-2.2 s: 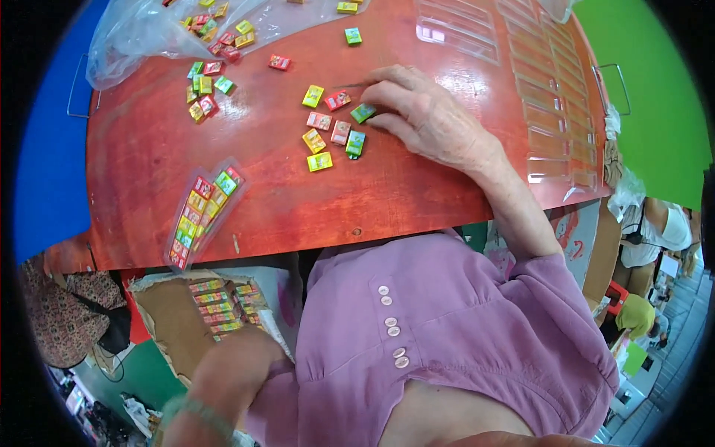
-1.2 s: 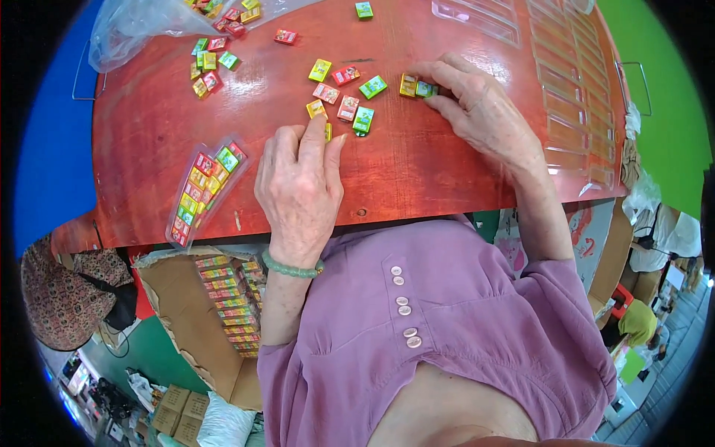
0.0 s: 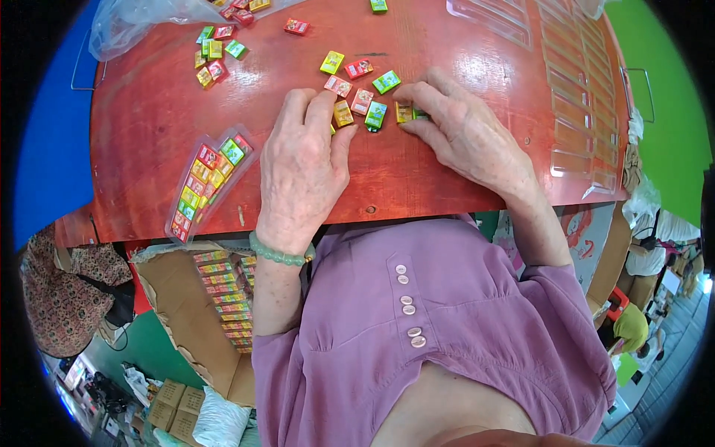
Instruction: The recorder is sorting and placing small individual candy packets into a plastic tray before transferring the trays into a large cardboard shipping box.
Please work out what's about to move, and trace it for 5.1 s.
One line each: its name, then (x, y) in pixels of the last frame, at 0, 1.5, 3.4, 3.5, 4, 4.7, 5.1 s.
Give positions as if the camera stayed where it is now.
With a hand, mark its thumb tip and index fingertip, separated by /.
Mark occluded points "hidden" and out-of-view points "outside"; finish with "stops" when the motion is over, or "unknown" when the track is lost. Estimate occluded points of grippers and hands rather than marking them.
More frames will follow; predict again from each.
clear plastic candy tray: (488, 23) (488, 23) (488, 23) (488, 23) (487, 29) (473, 34) (459, 89)
orange candy packet: (404, 112) (400, 124) (495, 22) (494, 24) (496, 34) hidden hidden
green candy packet: (420, 113) hidden (503, 26) (502, 27) (505, 41) hidden hidden
orange candy packet: (342, 113) (351, 132) hidden hidden hidden hidden hidden
pink candy packet: (362, 102) (362, 102) hidden hidden (481, 23) hidden hidden
green candy packet: (375, 115) (375, 115) (495, 16) (493, 17) (493, 26) hidden hidden
left hand: (344, 128)/(337, 93) (352, 157)/(344, 110) (475, 20)/(473, 9) (474, 24)/(473, 12) (470, 36)/(468, 14) (451, 53)/(448, 36) (437, 116)/(437, 86)
right hand: (407, 127)/(400, 97) (345, 77)/(338, 54) (495, 29)/(492, 13) (494, 30)/(491, 15) (497, 53)/(500, 28) (491, 86)/(498, 47) (480, 124)/(478, 85)

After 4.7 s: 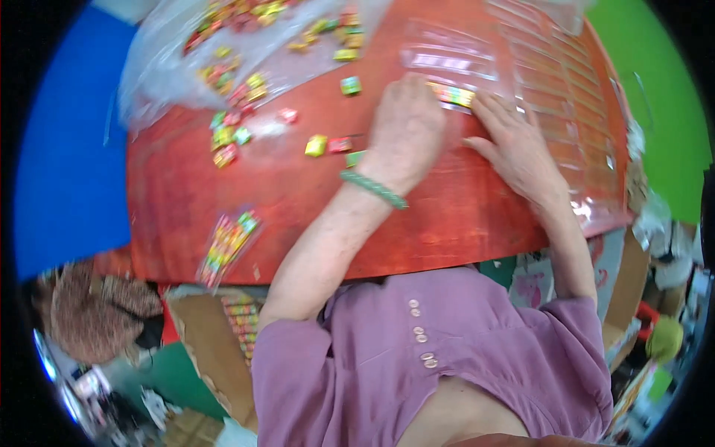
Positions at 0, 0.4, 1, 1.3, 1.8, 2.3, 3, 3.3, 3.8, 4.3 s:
clear plastic candy tray: (445, 94) (427, 157) (302, 221) (301, 233) (280, 239) (273, 249) (277, 241) stops
red candy packet: hidden hidden hidden hidden hidden hidden (363, 179) (371, 186) (383, 192) (391, 195)
left hand: (428, 115)/(425, 99) (416, 181)/(413, 154) (317, 251)/(292, 219) (345, 234)/(330, 199) (312, 241)/(304, 204) (341, 191)/(325, 160) (300, 161)/(293, 147) (363, 199)/(366, 164) (382, 205)/(370, 182) (385, 210)/(377, 194)
right hand: (472, 140)/(476, 99) (460, 181)/(454, 144) (255, 174)/(245, 158) (239, 164)/(227, 148) (338, 162)/(320, 134) (423, 175)/(413, 149) (432, 170)/(428, 152) (447, 171)/(431, 153) (450, 188)/(444, 165) (442, 190)/(429, 172)

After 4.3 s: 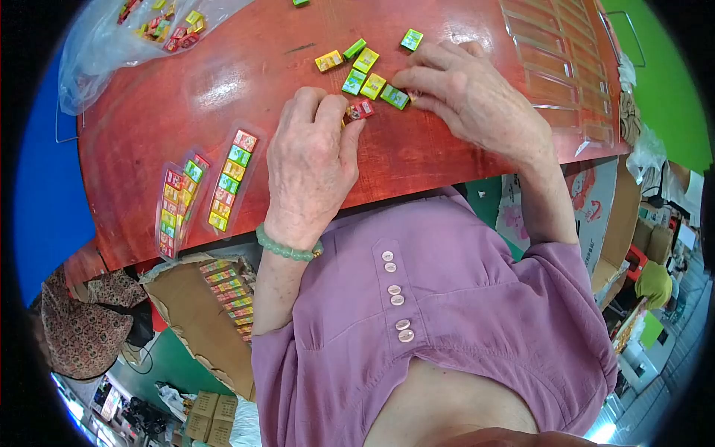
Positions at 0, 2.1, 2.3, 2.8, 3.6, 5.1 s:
green candy packet: (394, 97) (373, 129) (378, 131) (384, 134) (361, 136) (369, 137)
red candy packet: (359, 111) (362, 140) hidden hidden hidden hidden
yellow candy packet: (373, 86) (366, 88) (369, 92) (410, 101) (403, 119) (407, 119)
green candy packet: (354, 82) (350, 84) (360, 82) (423, 94) hidden (416, 121)
left hand: (353, 128)/(341, 109) (369, 154)/(358, 112) (376, 148)/(368, 116) (386, 147)/(381, 110) (363, 145)/(358, 111) (361, 153)/(364, 118)
right hand: (419, 99)/(402, 80) (385, 95)/(357, 73) (387, 93)/(365, 72) (421, 116)/(423, 73) (410, 151)/(393, 114) (417, 140)/(407, 112)

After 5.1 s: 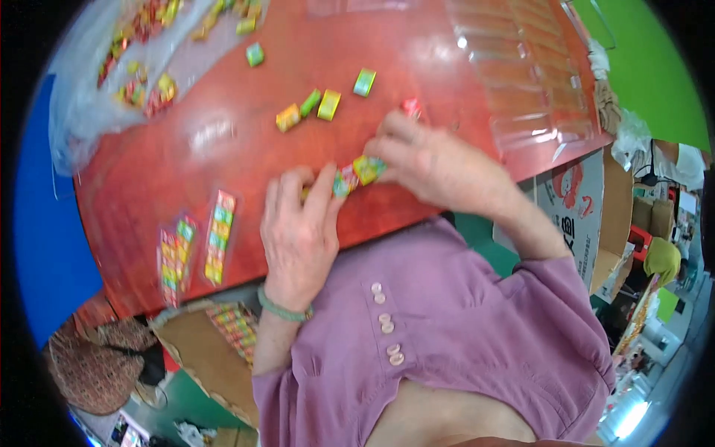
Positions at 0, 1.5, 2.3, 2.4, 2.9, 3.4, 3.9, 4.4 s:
clear tray of candies: (169, 266) (169, 266) (169, 266) (169, 266) (169, 266) (169, 266) (176, 255) (184, 242)
clear tray of candies: (183, 248) (183, 248) (183, 248) (183, 248) (183, 248) (183, 248) (192, 236) (196, 236)
clear plastic candy tray: (357, 6) (363, 3) (360, 13) (372, 12) (369, 23) (234, 241) (219, 254) (229, 246)
green candy packet: (338, 184) (347, 11) hidden hidden hidden hidden hidden hidden
red candy packet: (350, 178) (361, 9) hidden hidden hidden hidden hidden hidden
yellow candy packet: (364, 170) (373, 9) hidden hidden hidden hidden hidden hidden
green candy packet: (378, 167) (385, 7) hidden hidden hidden hidden hidden hidden
left hand: (334, 200)/(330, 168) (343, 20)/(340, 6) (340, 30)/(339, 18) (354, 27)/(354, 19) (364, 40)/(351, 30) (262, 244)/(233, 215) (182, 279)/(155, 264) (197, 257)/(166, 241)
right hand: (386, 179)/(372, 154) (387, 13)/(382, 1) (391, 36)/(389, 17) (403, 32)/(398, 13) (421, 30)/(406, 8) (288, 196)/(242, 183) (253, 226)/(218, 219) (267, 225)/(227, 213)

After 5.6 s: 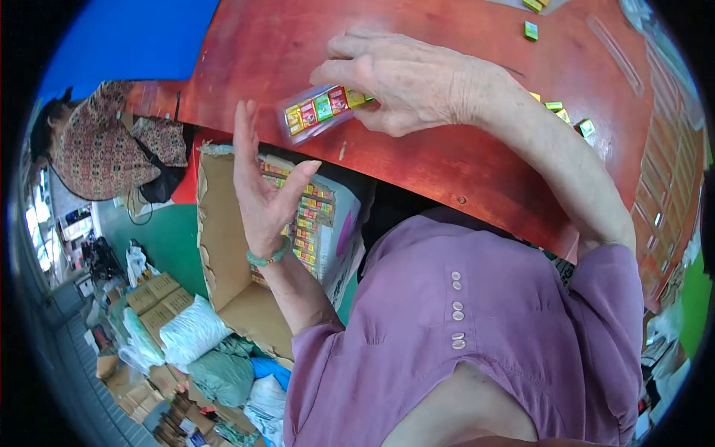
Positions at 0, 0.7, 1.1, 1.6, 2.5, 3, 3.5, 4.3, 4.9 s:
clear plastic candy tray: (330, 105) (331, 90) (352, 76) (260, 142) (269, 218) (292, 228) (330, 174) (348, 167) hidden
left hand: (320, 162)/(248, 106) (339, 119)/(294, 99) (326, 94)/(296, 87) (243, 155)/(246, 149) (253, 220)/(254, 215) (281, 218)/(288, 210) (326, 168)/(330, 164) (331, 154)/(332, 151) (323, 166)/(326, 168)
right hand: (367, 106)/(329, 82) (382, 90)/(334, 65) (407, 68)/(364, 57) (303, 145)/(276, 120) (270, 222)/(273, 211) (301, 239)/(294, 213) (316, 199)/(318, 185) (321, 202)/(313, 188) (372, 223)/(370, 198)

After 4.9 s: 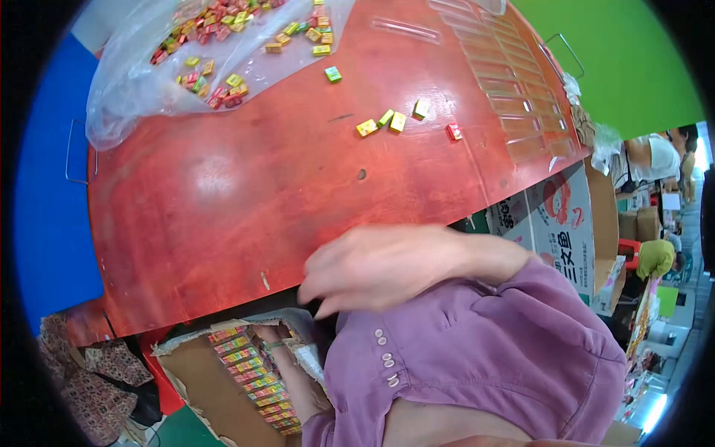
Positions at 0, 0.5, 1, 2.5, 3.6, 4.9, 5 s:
clear plastic candy tray: (406, 30) (406, 30) (405, 39) (408, 61) stops
handful of colorful candy packets: hidden hidden hidden (224, 41) (312, 96) (303, 108) (303, 108)
left hand: (257, 303)/(261, 302) (169, 379)/(166, 373) (274, 121)/(272, 98) (210, 34)/(210, 27) (288, 138)/(286, 107) (375, 178)/(366, 152) (375, 177)/(363, 147)
right hand: (328, 312)/(311, 296) (374, 147)/(372, 100) (377, 55)/(382, 39) (209, 32)/(216, 32) (344, 119)/(327, 105) (416, 131)/(415, 106) (415, 135)/(412, 107)

